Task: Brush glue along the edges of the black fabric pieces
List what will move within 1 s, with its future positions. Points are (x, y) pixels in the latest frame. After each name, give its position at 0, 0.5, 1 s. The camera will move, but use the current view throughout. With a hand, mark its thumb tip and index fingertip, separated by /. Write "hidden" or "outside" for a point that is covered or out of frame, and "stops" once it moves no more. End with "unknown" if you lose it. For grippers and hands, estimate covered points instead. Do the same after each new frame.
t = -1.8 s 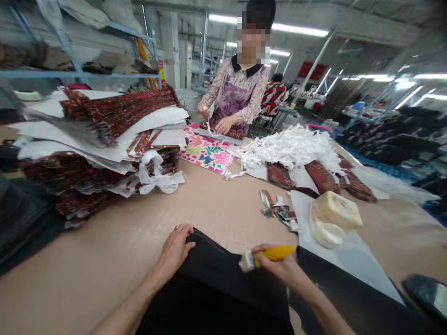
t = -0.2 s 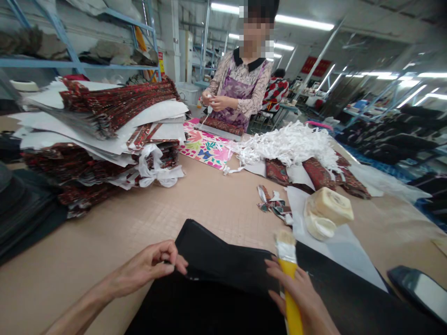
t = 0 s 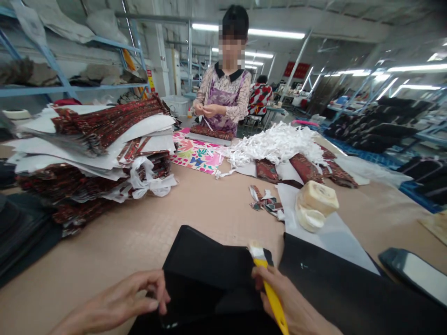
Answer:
yellow-handled glue brush: (269, 287) (248, 257) (229, 230)
left hand: (159, 303)/(158, 307) outside (190, 266)/(194, 246)

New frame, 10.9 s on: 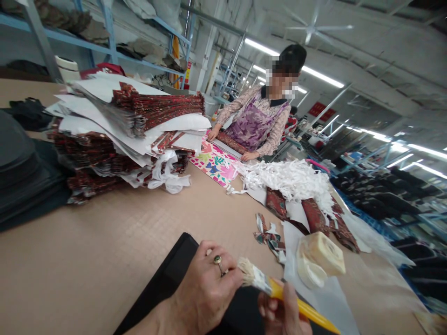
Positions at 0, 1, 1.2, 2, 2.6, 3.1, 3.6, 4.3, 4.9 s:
yellow-handled glue brush: (283, 294) (268, 288) (263, 292) (242, 285) (244, 259) (188, 219) (232, 240) (217, 245) (247, 286)
left hand: (239, 273)/(241, 286) (96, 232)/(101, 238) (48, 255)/(57, 238) (186, 276)/(193, 294) (126, 240)/(116, 257) (168, 248)/(178, 248) (184, 282)/(191, 257) (181, 275)/(186, 250) (184, 277)/(189, 255)
right hand: (288, 282)/(275, 292) (285, 286)/(277, 312) (276, 285)/(268, 310) (257, 269)/(243, 296) (238, 252)/(240, 243) (182, 211)/(180, 200) (217, 233)/(220, 230) (203, 240)/(200, 243) (235, 281)/(231, 281)

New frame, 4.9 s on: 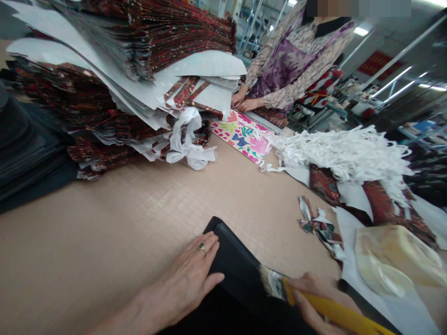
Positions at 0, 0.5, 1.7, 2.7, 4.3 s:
yellow-handled glue brush: (318, 303) (318, 297) outside (331, 298) outside
black fabric piece: (237, 293) (237, 293) (244, 300) (231, 299) (245, 314)
left hand: (220, 274)/(222, 245) (234, 279)/(237, 266) (225, 230)/(220, 234) (220, 230)/(221, 236) (225, 240)/(222, 247)
right hand: (294, 290)/(287, 288) (293, 283)/(285, 280) (397, 322)/(385, 298) (312, 279)/(304, 254) (358, 316)/(337, 285)

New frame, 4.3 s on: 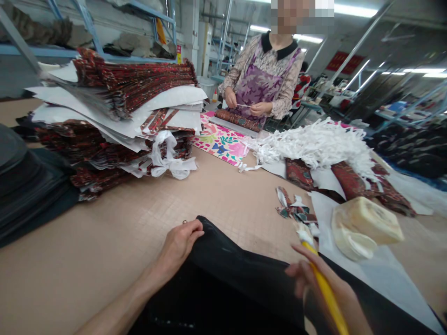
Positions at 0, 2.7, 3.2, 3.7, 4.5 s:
yellow-handled glue brush: (321, 279) hidden (242, 241) (278, 257) (288, 260)
left hand: (202, 231)/(201, 237) (201, 259)/(201, 239) (201, 256)/(202, 239) (217, 265)/(220, 254) (222, 260)/(223, 250)

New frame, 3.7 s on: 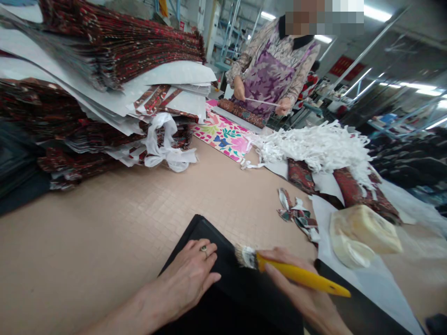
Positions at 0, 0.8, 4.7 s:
left hand: (216, 275)/(220, 261) (221, 268)/(222, 256) (160, 294)/(179, 260)
right hand: (263, 262)/(255, 255) (280, 259)/(277, 271) unknown

